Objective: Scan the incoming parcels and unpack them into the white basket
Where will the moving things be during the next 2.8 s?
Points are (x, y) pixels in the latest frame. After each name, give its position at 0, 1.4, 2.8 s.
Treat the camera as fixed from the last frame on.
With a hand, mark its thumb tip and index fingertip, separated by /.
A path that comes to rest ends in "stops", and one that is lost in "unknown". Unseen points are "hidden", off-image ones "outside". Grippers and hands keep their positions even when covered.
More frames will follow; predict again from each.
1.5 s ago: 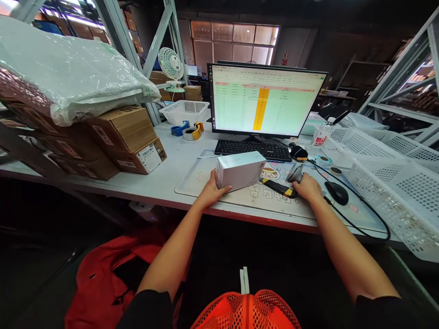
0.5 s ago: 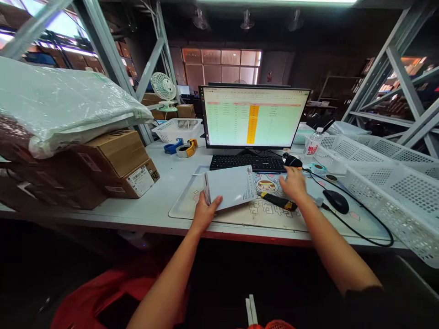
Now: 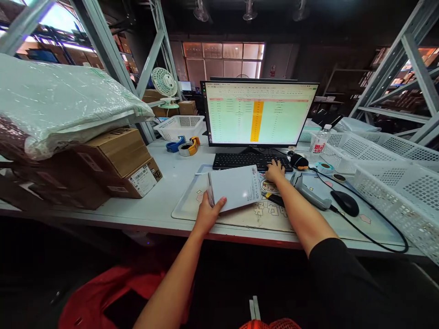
small clear plastic bag with item: hidden (216, 222) (253, 271)
left hand: (224, 197)/(217, 191) (205, 214)/(227, 203) (247, 280)/(244, 283)

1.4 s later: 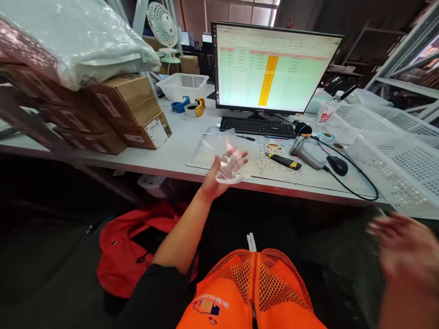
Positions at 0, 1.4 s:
small clear plastic bag with item: (228, 160) (254, 198)
left hand: (221, 151)/(237, 148) (250, 201)/(246, 207)

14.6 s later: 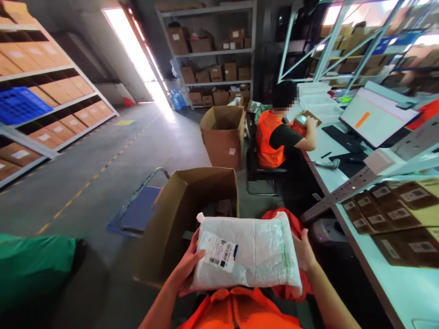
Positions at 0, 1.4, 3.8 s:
white padded mailer: (247, 253) (0, 282) (180, 93)
left hand: (205, 253)/(205, 231) outside (169, 88)/(169, 89)
right hand: (299, 226)/(282, 229) (38, 250)/(57, 235) (181, 91)/(183, 94)

